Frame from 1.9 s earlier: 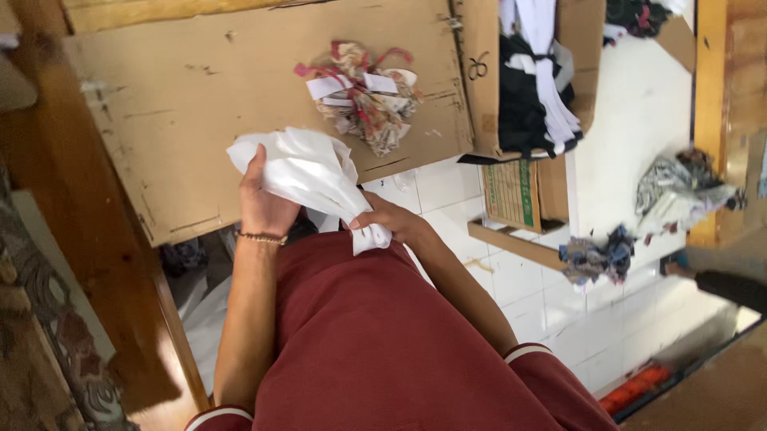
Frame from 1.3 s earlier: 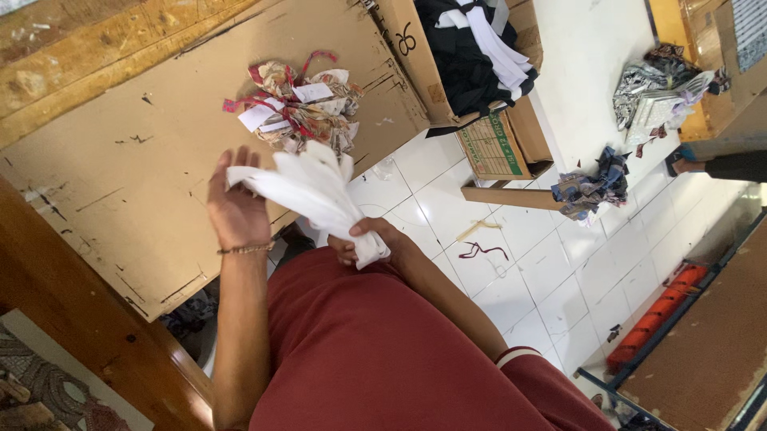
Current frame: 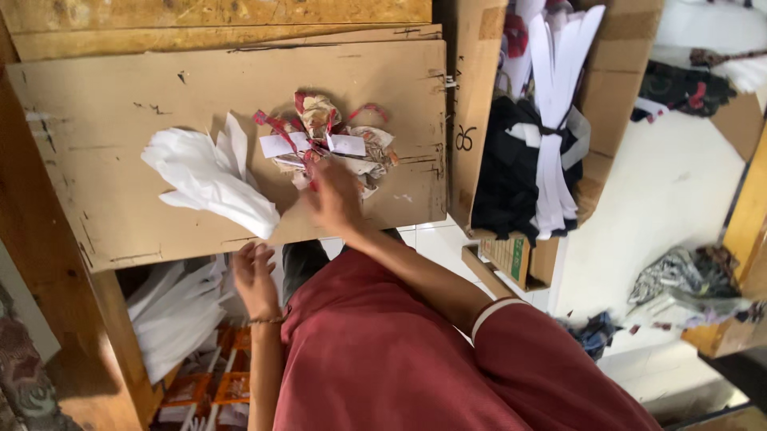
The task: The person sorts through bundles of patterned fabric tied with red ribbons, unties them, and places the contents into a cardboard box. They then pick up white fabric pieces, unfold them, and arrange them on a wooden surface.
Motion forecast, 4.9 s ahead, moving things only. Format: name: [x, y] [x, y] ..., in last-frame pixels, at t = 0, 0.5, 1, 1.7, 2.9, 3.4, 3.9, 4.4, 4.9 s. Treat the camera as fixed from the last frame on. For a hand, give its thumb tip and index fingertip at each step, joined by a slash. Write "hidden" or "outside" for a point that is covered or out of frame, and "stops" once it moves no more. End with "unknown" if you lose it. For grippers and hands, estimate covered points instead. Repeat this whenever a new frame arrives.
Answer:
long patterned fabric bundle with red tie and label: [354, 156] [373, 149] [371, 160] [391, 158] [201, 173] [227, 116] [220, 135] [248, 163] [288, 180]
small patterned fabric bundle with red tie and label: [315, 115] [315, 115] [315, 115] [315, 115] [386, 123] [408, 118] [414, 140] [406, 144] [405, 135]
thick patterned fabric bundle with long red ribbon: [294, 150] [319, 145] [323, 160] [327, 162] [366, 150] stops
left hand: [261, 249]/[254, 243] [334, 153]/[323, 144] [334, 180]/[320, 169] [346, 186]/[341, 189] [209, 163]/[219, 146] [235, 112]/[231, 101] [224, 125]/[228, 117] [246, 163]/[245, 133] [286, 198]/[281, 146]
right hand: [305, 190]/[310, 165] [339, 161]/[344, 129] [392, 178]/[391, 155] [406, 172]/[403, 153] [409, 147]/[412, 120] [429, 145]/[431, 130] [429, 177]/[437, 156] [432, 187]/[437, 175] [420, 163]/[428, 134]

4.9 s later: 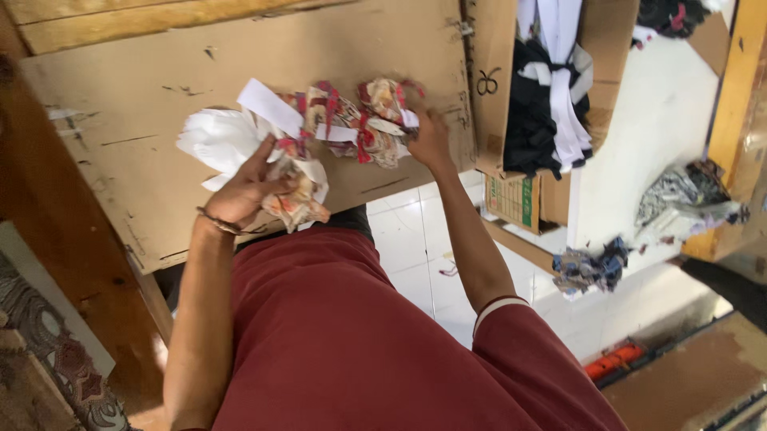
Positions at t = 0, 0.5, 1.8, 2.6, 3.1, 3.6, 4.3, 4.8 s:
long patterned fabric bundle with red tie and label: [294, 165] [261, 165] [188, 138] [224, 141] [228, 137] [223, 144] [185, 138] [242, 93]
small patterned fabric bundle with red tie and label: [393, 108] [456, 95] [265, 50] [279, 63] [321, 47] [276, 60] [390, 26] [403, 2]
left hand: [290, 186]/[273, 134] [265, 190]/[250, 131] [222, 164]/[184, 103] [243, 161]/[214, 102] [247, 160]/[221, 104] [241, 167]/[213, 103] [179, 144]/[180, 106] [252, 111]/[229, 44]
right hand: [410, 135]/[415, 104] [461, 113]/[470, 105] [333, 71]/[329, 39] [334, 77]/[343, 61] [350, 69]/[368, 58] [315, 85]/[332, 74] [407, 45]/[410, 33] [416, 36]/[434, 18]

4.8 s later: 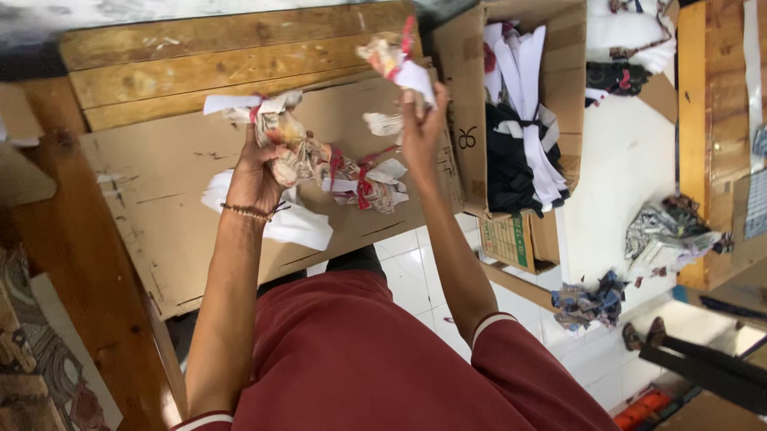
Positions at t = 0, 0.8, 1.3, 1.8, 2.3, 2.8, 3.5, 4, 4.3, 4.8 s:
long patterned fabric bundle with red tie and label: [278, 138] [328, 111] [328, 119] stops
small patterned fabric bundle with red tie and label: [399, 74] [356, 141] [349, 146] stops
thick patterned fabric bundle with long red ribbon: [357, 182] [357, 182] [341, 178] [402, 195] [432, 194] [410, 195] [391, 200] [385, 201] [382, 198] [386, 188]
left hand: [281, 153]/[265, 104] [331, 129]/[316, 100] [313, 197]/[303, 190] [392, 190]/[391, 188] [411, 179]/[418, 167] [388, 180]/[401, 165] [362, 177]/[383, 182] [354, 178]/[378, 182] [338, 173]/[367, 179] [349, 156]/[384, 160]
right hand: [409, 98]/[422, 85] [389, 151]/[396, 137] [353, 193]/[355, 160] [412, 215]/[392, 192] [446, 207]/[420, 197] [426, 190]/[410, 198] [438, 197]/[433, 193] [442, 204]/[433, 211] [440, 215]/[439, 218] [430, 230]/[441, 202]

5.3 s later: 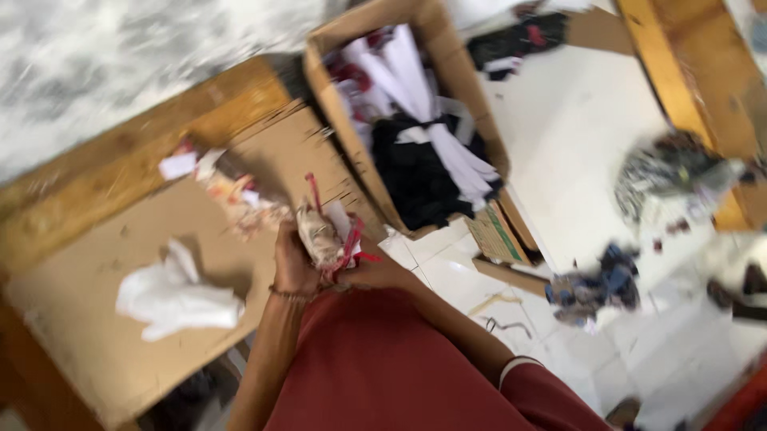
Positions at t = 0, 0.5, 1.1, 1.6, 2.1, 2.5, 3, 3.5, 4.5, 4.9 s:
long patterned fabric bundle with red tie and label: [218, 182] [218, 182] [218, 182] [218, 182] [218, 182] [263, 196] [265, 200] [282, 205] [285, 217] [285, 217]
small patterned fabric bundle with red tie and label: [258, 206] [258, 206] [258, 206] [258, 206] [258, 206] [321, 233] [331, 211] [350, 204] [322, 208] [351, 209]
thick patterned fabric bundle with long red ribbon: [328, 239] [495, 265] [576, 152] [563, 139] stops
left hand: [292, 219]/[313, 212] [403, 238]/[406, 231] [353, 253]/[342, 243] [381, 299]/[376, 293] [305, 286]/[298, 283] [289, 201]/[264, 211] [275, 205]/[272, 212] [296, 217]/[292, 224] [237, 292]/[216, 318] [242, 287]/[222, 311]
right hand: [330, 277]/[327, 232] [491, 259]/[490, 255] [571, 164]/[589, 162] [527, 190]/[549, 171] [478, 156]/[483, 146] [303, 216]/[300, 197] [323, 214]/[317, 207] [339, 219]/[344, 206] [319, 258]/[309, 231] [270, 306]/[254, 283]

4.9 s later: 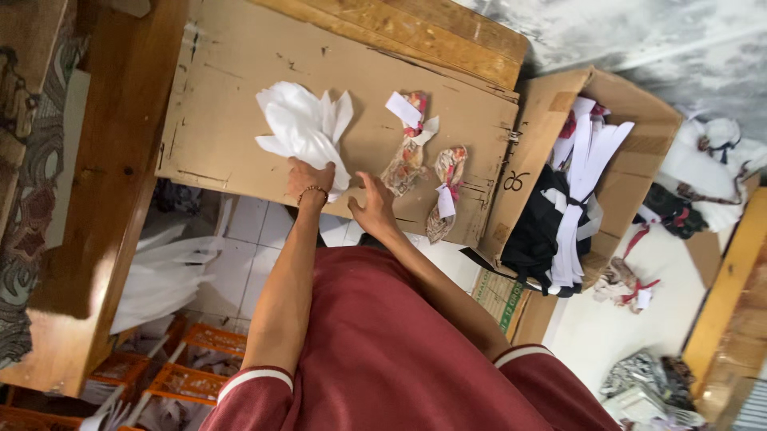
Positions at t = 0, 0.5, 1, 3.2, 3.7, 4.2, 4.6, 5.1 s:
bunch of white fabric pieces: [306, 132] [298, 119] [314, 122] [332, 143] stops
long white fabric strip: hidden hidden [259, 145] [302, 211] [229, 237] [239, 266] [204, 288] [135, 251]
left hand: [333, 162]/[296, 164] [317, 162]/[314, 160] [302, 156]/[301, 150] unknown
right hand: [351, 199]/[359, 171] [328, 188]/[320, 160] [326, 197]/[314, 162] [303, 216]/[298, 183] [233, 238]/[222, 220] [264, 264]/[258, 249] [260, 263]/[262, 257] [208, 191]/[196, 182]

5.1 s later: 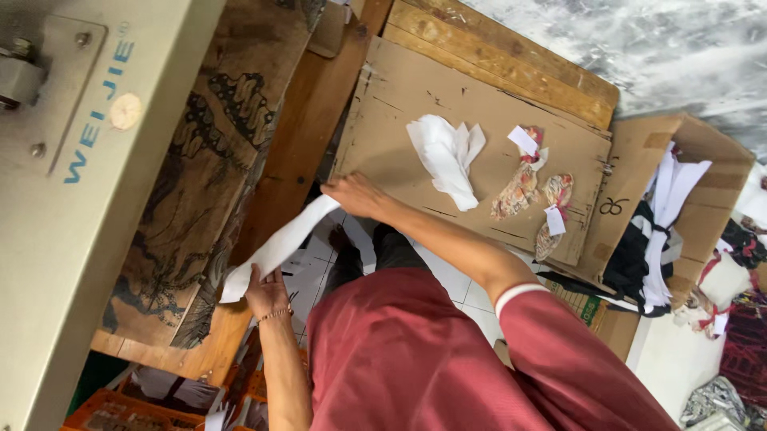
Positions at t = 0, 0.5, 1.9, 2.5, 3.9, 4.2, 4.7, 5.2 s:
bunch of white fabric pieces: [445, 158] [445, 158] [431, 161] [455, 172] [324, 144] [294, 128] [295, 133] [292, 135]
long white fabric strip: [278, 248] [261, 207] [269, 209] [318, 230] [318, 230] hidden hidden hidden
left hand: [251, 266]/[251, 261] [246, 255]/[253, 254] [295, 196]/[279, 191] [447, 217]/[440, 201] [298, 220]/[285, 212] [278, 208]/[258, 190] [285, 210]/[278, 185] [282, 213]/[276, 208]
right hand: [337, 198]/[327, 190] [319, 166]/[297, 132] [430, 203]/[451, 181] [450, 207]/[462, 188] [323, 107]/[327, 108] [289, 102]/[332, 84] [303, 177]/[308, 153] [308, 196]/[301, 186]

